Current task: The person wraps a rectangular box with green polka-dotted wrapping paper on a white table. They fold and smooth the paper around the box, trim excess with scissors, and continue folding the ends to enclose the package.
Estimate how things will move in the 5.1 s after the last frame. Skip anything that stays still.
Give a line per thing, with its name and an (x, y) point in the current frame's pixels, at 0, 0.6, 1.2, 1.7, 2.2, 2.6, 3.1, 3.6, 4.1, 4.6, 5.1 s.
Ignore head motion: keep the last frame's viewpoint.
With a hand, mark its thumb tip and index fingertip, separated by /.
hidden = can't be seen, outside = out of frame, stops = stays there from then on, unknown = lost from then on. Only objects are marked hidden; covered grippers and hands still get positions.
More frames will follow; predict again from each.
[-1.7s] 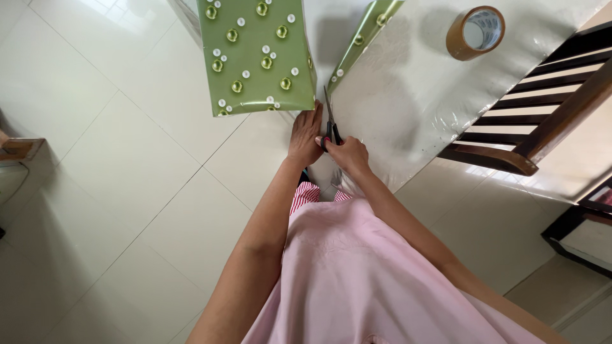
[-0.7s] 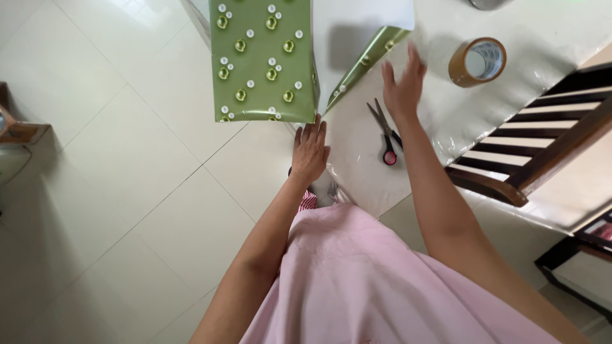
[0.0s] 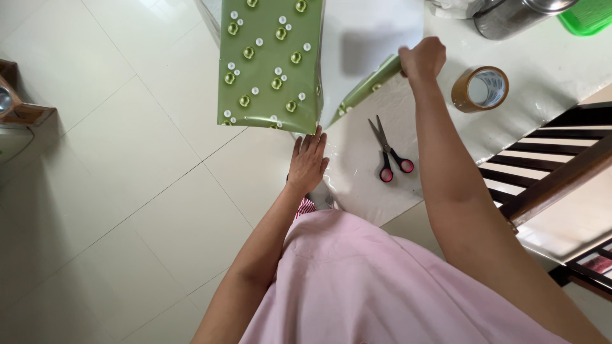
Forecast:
green dotted wrapping paper around a box: (281, 59) (276, 45) (278, 38) (279, 41) (289, 49) (299, 46) (303, 40) (296, 41) (299, 34) (303, 34) (311, 37)
left hand: (326, 160)/(322, 134) (322, 82)/(293, 38) (302, 84)/(283, 39) (310, 96)/(302, 30) (342, 89)/(317, 48) (340, 81)/(339, 56) (327, 98)/(341, 46) (346, 90)/(346, 47) (345, 85)/(349, 45) (334, 92)/(350, 53) (316, 92)/(344, 59)
right hand: (402, 48)/(408, 59) (398, 68)/(403, 43) (386, 82)/(386, 40) (378, 84)/(376, 40) (391, 83)/(372, 45) (407, 62)/(381, 41) (392, 49)/(371, 37) (381, 57)/(364, 44) (371, 63)/(367, 45) (377, 62)/(396, 23) (382, 52)/(413, 38)

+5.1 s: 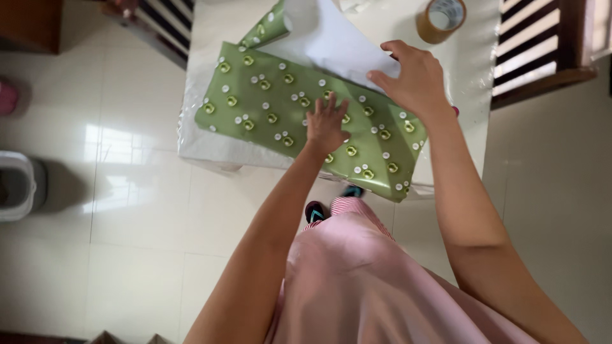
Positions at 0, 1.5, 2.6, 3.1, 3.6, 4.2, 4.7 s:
green dotted wrapping paper around a box: (314, 113) (300, 126) (302, 122) (305, 120) (309, 122) (312, 122) (315, 121)
left hand: (346, 138)/(345, 100) (334, 153)/(348, 100) (333, 147)/(344, 93) (329, 127)/(378, 82) (358, 81)/(381, 70) (344, 67)/(342, 68) (333, 65)/(333, 71)
right hand: (372, 79)/(385, 48) (407, 84)/(404, 82) (411, 127)/(408, 117) (413, 127)/(411, 119) (408, 133)/(415, 128) (310, 119)/(325, 97) (310, 118)/(325, 96)

